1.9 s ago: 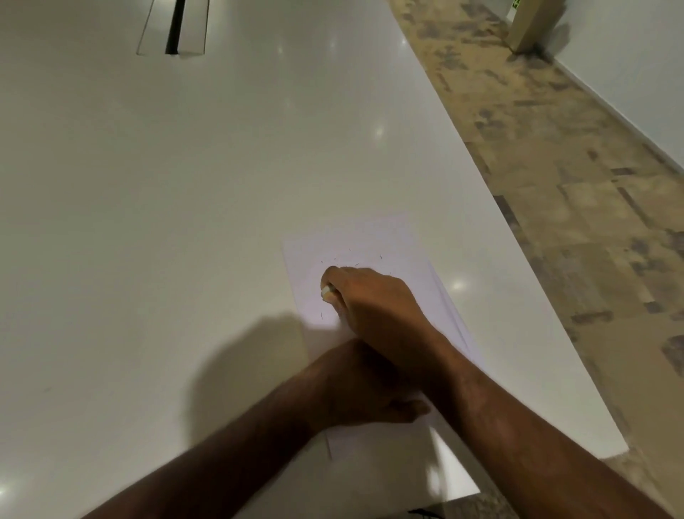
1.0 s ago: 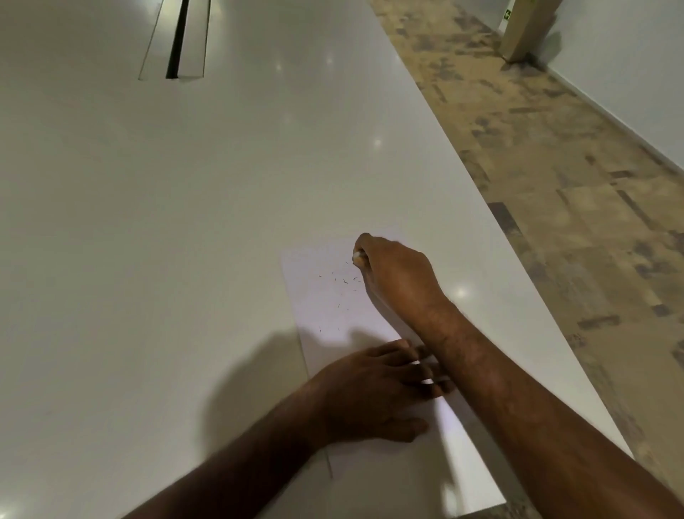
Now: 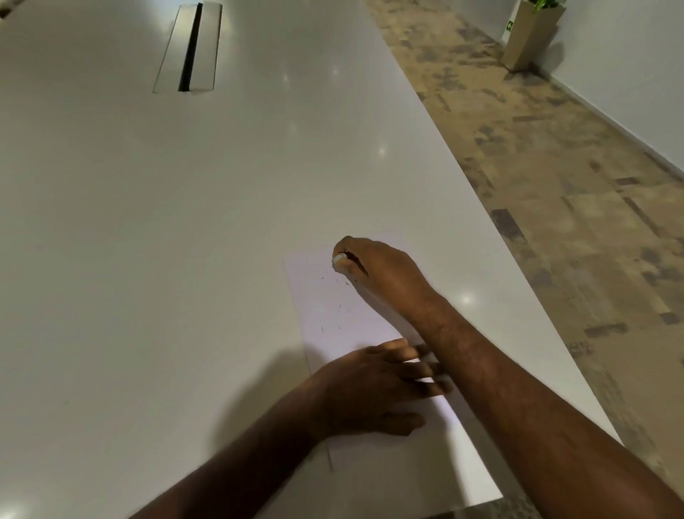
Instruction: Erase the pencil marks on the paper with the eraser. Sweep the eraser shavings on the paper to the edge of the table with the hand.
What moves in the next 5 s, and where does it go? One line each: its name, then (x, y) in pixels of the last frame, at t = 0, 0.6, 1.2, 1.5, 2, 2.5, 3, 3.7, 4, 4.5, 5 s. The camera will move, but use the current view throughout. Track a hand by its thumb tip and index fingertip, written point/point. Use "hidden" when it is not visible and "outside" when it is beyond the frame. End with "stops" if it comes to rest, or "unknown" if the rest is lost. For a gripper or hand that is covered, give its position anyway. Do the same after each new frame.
small white eraser: (340, 259) (340, 263) (375, 260) (378, 257) (367, 255) (363, 258) (370, 259) (367, 274) (389, 270) (406, 269) (428, 254)
left hand: (422, 407)/(442, 372) (420, 408)/(444, 373) (417, 416)/(439, 381) (412, 376)/(420, 362) (353, 257)/(349, 244) (343, 256)/(350, 255) (331, 259)/(341, 268) (342, 263)/(353, 269) (357, 272)/(358, 281) (339, 276)/(350, 271) (328, 307)/(299, 270)
right hand: (340, 257)/(342, 265) (352, 265)/(348, 268) (375, 257)/(374, 265) (383, 255)/(377, 266) (372, 254)/(368, 265) (364, 259)/(366, 264) (370, 255)/(372, 264) (369, 273)/(372, 278) (388, 269)/(395, 273) (403, 273)/(408, 269) (423, 257)/(430, 256)

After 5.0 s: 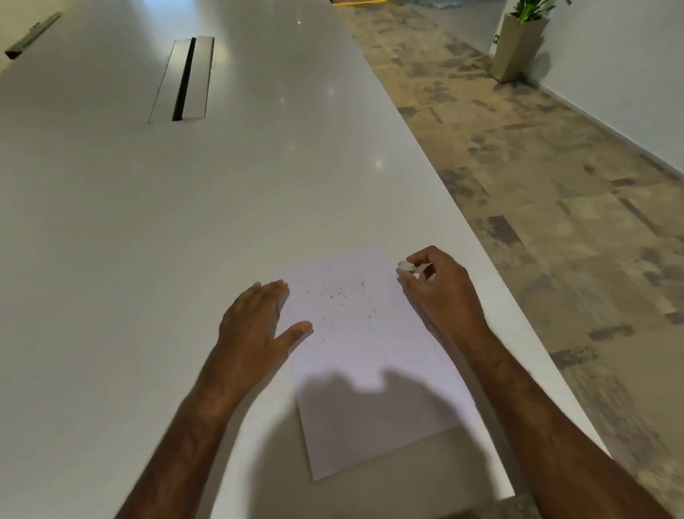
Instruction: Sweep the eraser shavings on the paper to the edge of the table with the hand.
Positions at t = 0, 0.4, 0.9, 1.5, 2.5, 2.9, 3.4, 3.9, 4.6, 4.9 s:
small white eraser: (406, 266) (418, 244) stops
dark eraser shavings: (342, 295) (342, 295) (342, 295) (342, 295) (361, 300) (366, 298) (372, 296) (378, 294) (376, 301) (376, 305)
left hand: (310, 322)/(284, 286) (312, 345)/(290, 290) (312, 369)/(292, 287) stops
right hand: (403, 269)/(409, 267) (413, 244)/(423, 244) (392, 266)/(403, 252) (288, 385)/(304, 329) (279, 348)/(301, 293) (315, 334)/(353, 284) (299, 329)/(333, 279) (297, 311)/(326, 267) (328, 319)/(358, 276) (360, 323)/(388, 274)

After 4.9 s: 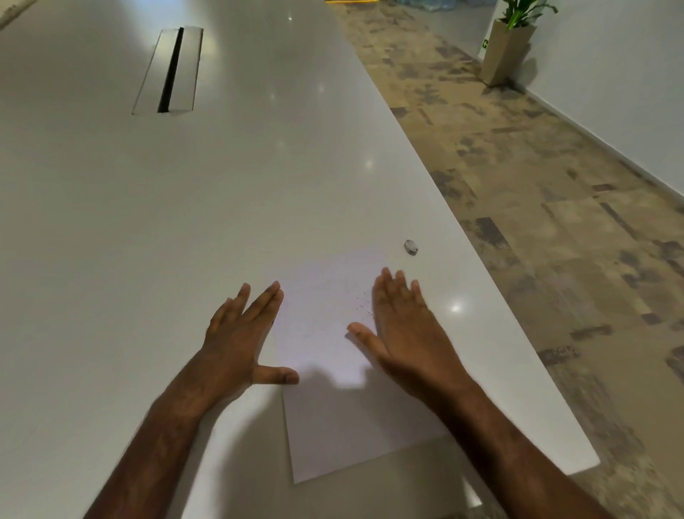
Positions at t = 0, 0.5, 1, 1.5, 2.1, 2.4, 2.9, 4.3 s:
dark eraser shavings: (368, 305) hidden hidden hidden (398, 288) (389, 286) hidden hidden
right hand: (352, 323)/(380, 273) (363, 327)/(377, 281) (364, 327)/(378, 281) (373, 332)/(389, 280) (375, 349)/(389, 290) (385, 328)/(405, 278) (370, 322)/(390, 274) (353, 310)/(383, 268)

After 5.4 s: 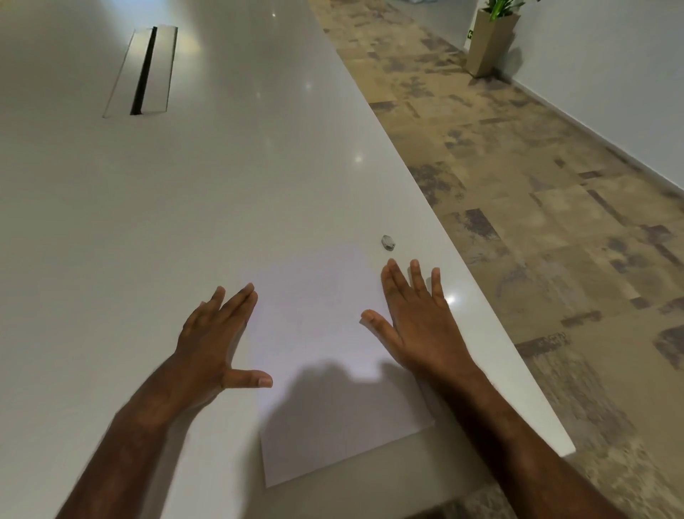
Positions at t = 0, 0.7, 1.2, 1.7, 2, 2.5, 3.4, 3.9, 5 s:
dark eraser shavings: hidden hidden hidden (401, 277) hidden hidden hidden (435, 279) hidden
left hand: (273, 380)/(252, 286) (277, 367)/(257, 287) (371, 306)/(348, 269) (373, 310)/(346, 275) stops
right hand: (366, 312)/(387, 265) (383, 314)/(394, 267) (389, 322)/(389, 276) (402, 310)/(404, 263) (363, 310)/(373, 265) (372, 301)/(391, 256) (404, 315)/(411, 270) (422, 318)/(416, 276) (413, 300)/(422, 261)

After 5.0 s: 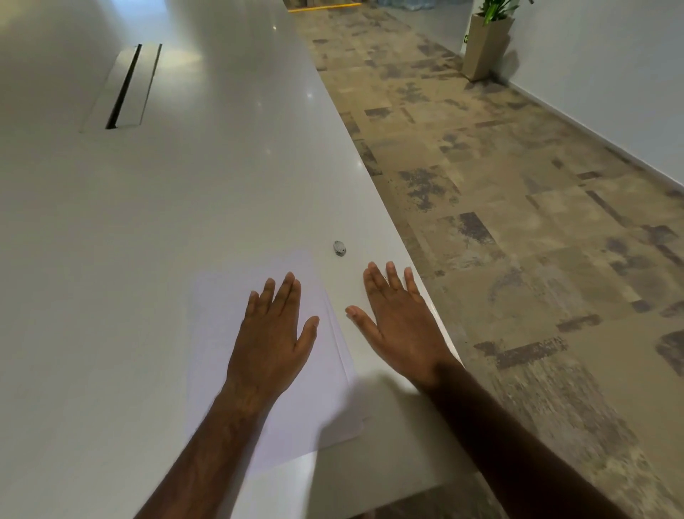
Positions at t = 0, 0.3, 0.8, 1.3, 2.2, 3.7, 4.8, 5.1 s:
left hand: (312, 316)/(294, 281) (311, 316)/(293, 282) (311, 317)/(294, 281) (311, 316)/(293, 282) (311, 317)/(293, 281) (393, 337)/(365, 289) (392, 341)/(363, 292) (407, 326)/(364, 287)
right hand: (352, 306)/(368, 266) (381, 305)/(395, 265) (386, 305)/(402, 271) (392, 305)/(411, 271) (364, 313)/(377, 269) (413, 278)/(401, 265) (413, 304)/(423, 273) (440, 296)/(438, 268)

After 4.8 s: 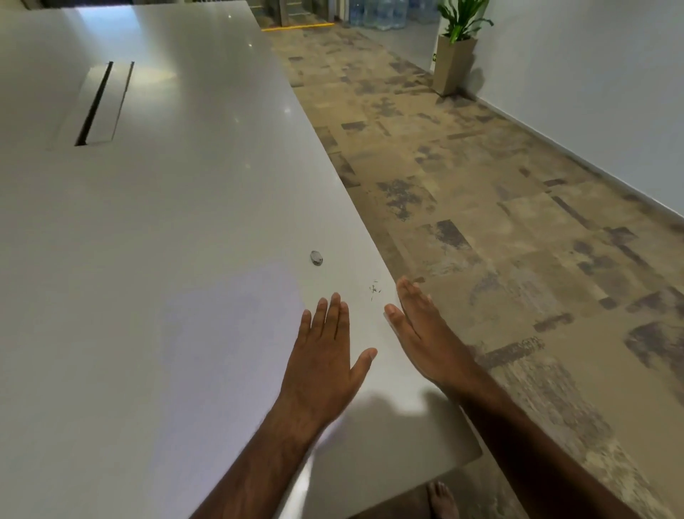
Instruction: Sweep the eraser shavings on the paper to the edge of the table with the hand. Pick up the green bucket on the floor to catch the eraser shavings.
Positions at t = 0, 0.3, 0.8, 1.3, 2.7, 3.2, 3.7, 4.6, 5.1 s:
green plastic bucket: hidden (418, 395) (418, 395) (418, 395) (414, 395) (420, 381) (454, 345) (482, 281) (451, 292)
left hand: (370, 345)/(341, 299) (383, 330)/(341, 294) (433, 318)/(380, 288) (505, 337)/(462, 307) (396, 407)/(389, 406) (398, 397)/(396, 395) (423, 360)/(421, 357) (486, 280)/(447, 258) (440, 271)/(413, 235)
right hand: (389, 309)/(398, 278) (414, 300)/(412, 273) (484, 303)/(471, 281) (494, 342)/(486, 326) (435, 398)/(436, 394) (445, 386)/(444, 380) (480, 344)/(481, 338) (519, 294)/(518, 286) (492, 301)/(490, 294)

